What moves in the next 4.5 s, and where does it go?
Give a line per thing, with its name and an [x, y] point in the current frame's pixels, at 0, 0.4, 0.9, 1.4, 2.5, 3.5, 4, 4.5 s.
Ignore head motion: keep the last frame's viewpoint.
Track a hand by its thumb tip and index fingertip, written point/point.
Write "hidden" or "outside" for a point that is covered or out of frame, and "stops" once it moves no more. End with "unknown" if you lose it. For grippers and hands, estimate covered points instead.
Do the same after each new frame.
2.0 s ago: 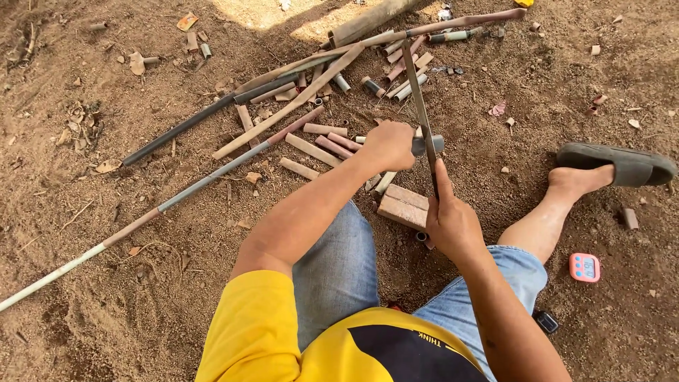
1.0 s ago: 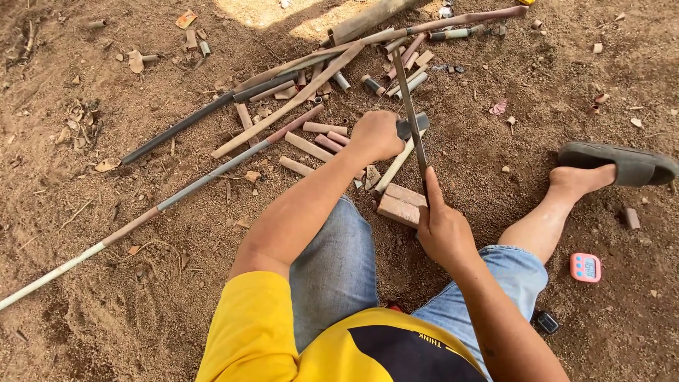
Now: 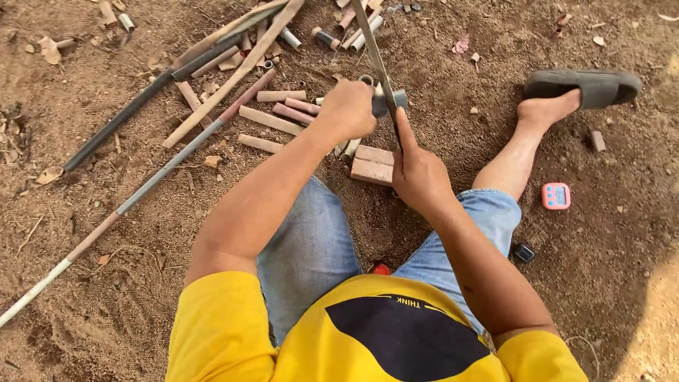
long metal blade with black handle: [383, 76] [375, 91] [363, 100] [367, 94] [376, 90] [382, 70] [383, 70] [375, 81]
short grey plastic pipe piece: [383, 104] [359, 79] [336, 72] [348, 74] [369, 98] [376, 113] [371, 103] [362, 93]
left hand: [361, 115]/[363, 109] [353, 102]/[348, 90] [335, 88]/[330, 80] [347, 98]/[342, 92] [358, 117]/[354, 109] [364, 123]/[362, 113] [361, 123]/[354, 112] [365, 119]/[353, 109]
right hand: [401, 156]/[402, 111] [397, 176]/[400, 129] [390, 180]/[392, 137] [395, 176]/[397, 131] [399, 172]/[401, 127] [400, 160]/[402, 113] [399, 163]/[401, 118] [398, 172]/[400, 125]

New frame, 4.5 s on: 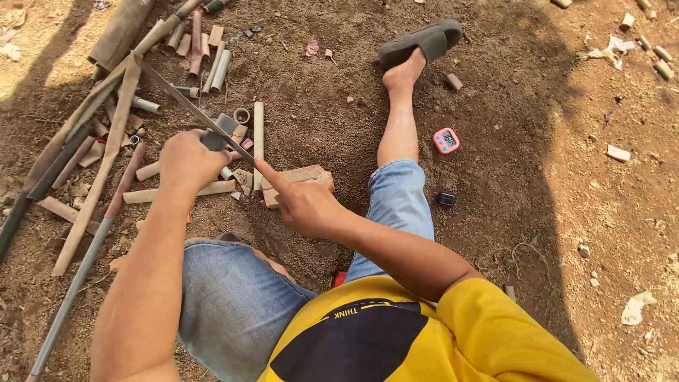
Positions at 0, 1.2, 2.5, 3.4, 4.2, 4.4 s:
long metal blade with black handle: [212, 125] [225, 132] [230, 118] [218, 131] [198, 128] [200, 119]
short grey plastic pipe piece: [215, 137] [211, 128] [255, 151] [218, 139] [195, 139] [227, 161]
left hand: [230, 160]/[216, 154] [222, 150]/[213, 145] [249, 164]/[241, 156] [227, 162]/[214, 155] [220, 158]/[198, 163] [226, 183]/[211, 179]

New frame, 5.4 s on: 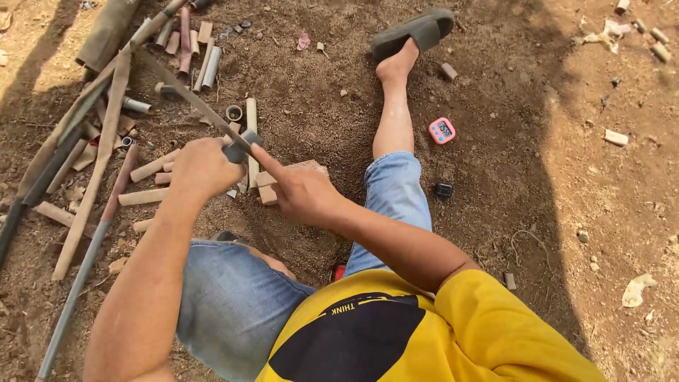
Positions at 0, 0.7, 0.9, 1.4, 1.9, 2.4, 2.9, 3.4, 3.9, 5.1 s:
long metal blade with black handle: [214, 118] [209, 123] [219, 111] [233, 132] [258, 145] [256, 143] [260, 148] [255, 136] [249, 131] [262, 141]
short grey plastic pipe piece: [238, 150] [216, 136] [239, 141] [229, 139] [238, 138] [241, 134] [243, 139] [264, 143] [256, 135] [225, 132]
left hand: [238, 158]/[228, 158] [228, 156]/[216, 148] [243, 160]/[232, 152] [236, 162]/[231, 150] [241, 162]/[235, 157] [244, 160]/[236, 161] [247, 166]/[244, 164] [258, 166]/[251, 164] [255, 159]/[244, 152] [228, 161]/[223, 146]
right hand: [279, 182]/[258, 141] [284, 187]/[263, 148] [281, 186]/[261, 142] [293, 196]/[273, 152] [317, 198]/[299, 179] [315, 192]/[297, 176] [317, 192]/[300, 178] [306, 179]/[289, 165] [301, 175]/[285, 162] [318, 195]/[299, 189]

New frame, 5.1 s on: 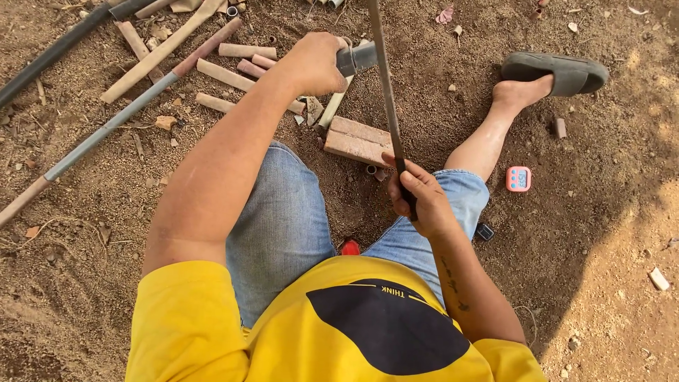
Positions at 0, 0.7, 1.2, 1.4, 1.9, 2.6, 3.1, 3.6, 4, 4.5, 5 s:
long metal blade with black handle: [387, 93] [366, 109] [366, 100] [374, 86] [368, 99] [372, 94] [368, 100] [370, 75] [366, 75] [365, 85] [367, 71]
short grey plastic pipe piece: [351, 60] [348, 57] [355, 79] [365, 75] [355, 58] [364, 89] [357, 55] [356, 38] [355, 41] [351, 38] [356, 49]
left hand: [335, 89]/[339, 72] [329, 81]/[336, 71] [332, 93]/[334, 88] [341, 93]/[342, 86] [337, 82]/[336, 81] [339, 94]/[340, 90] [337, 70]/[335, 68] [339, 62]/[339, 57] [341, 69]/[339, 63] [337, 60]/[337, 55] [340, 70]/[339, 65]
right hand: [403, 174]/[385, 157] [390, 185]/[372, 172] [386, 174]/[366, 170] [387, 161]/[367, 158] [386, 170]/[366, 167] [393, 163]/[368, 168] [385, 167]/[365, 172] [390, 151]/[368, 166] [386, 152]/[367, 165] [387, 157]/[364, 172] [387, 146]/[364, 161]

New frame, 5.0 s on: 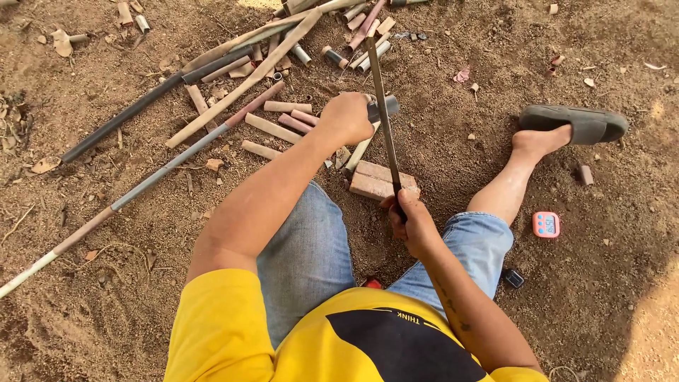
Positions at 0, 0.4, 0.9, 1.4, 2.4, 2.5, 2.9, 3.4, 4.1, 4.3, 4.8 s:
short grey plastic pipe piece: [377, 110] [376, 114] [392, 140] [392, 134] [378, 125] [387, 140] [380, 138] [386, 146] [366, 110] [383, 136] [370, 111]
left hand: [363, 126]/[362, 123] [361, 132]/[361, 129] [371, 145]/[369, 147] [370, 141]/[372, 141] [361, 143]/[362, 138] [366, 149]/[367, 145] [360, 149]/[362, 145] [367, 152]/[368, 149] [356, 128]/[355, 123] [364, 145]/[365, 141] [359, 130]/[357, 124]

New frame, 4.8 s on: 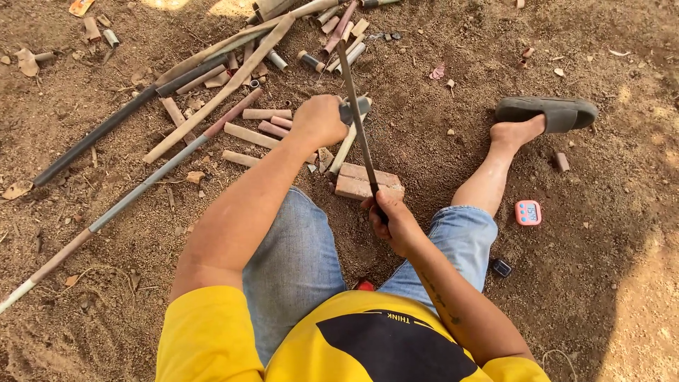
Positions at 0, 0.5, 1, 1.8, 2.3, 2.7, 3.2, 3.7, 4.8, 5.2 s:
long metal blade with black handle: [359, 127] [361, 130] [364, 130] [368, 127] [364, 122] [363, 123] [359, 130] [362, 137] [436, 115] [362, 109]
short grey plastic pipe piece: [349, 111] [355, 132] [356, 137] [363, 147] [356, 116] [354, 113] [345, 106] [350, 116] stops
left hand: [340, 130]/[337, 125] [337, 144]/[335, 138] [337, 145]/[336, 141] [346, 152]/[345, 144] [345, 132]/[342, 126] [346, 130]/[340, 123] [341, 123]/[337, 117] [337, 130]/[335, 128] [333, 129]/[335, 124] [337, 130]/[337, 122]
right hand: [384, 190]/[367, 203] [381, 186]/[365, 202] [380, 183]/[362, 199] [383, 182]/[365, 195] [384, 183]/[368, 196] [384, 182]/[368, 195] [384, 183]/[368, 197] [382, 194]/[366, 206] [408, 188]/[396, 181] [390, 197]/[394, 164]

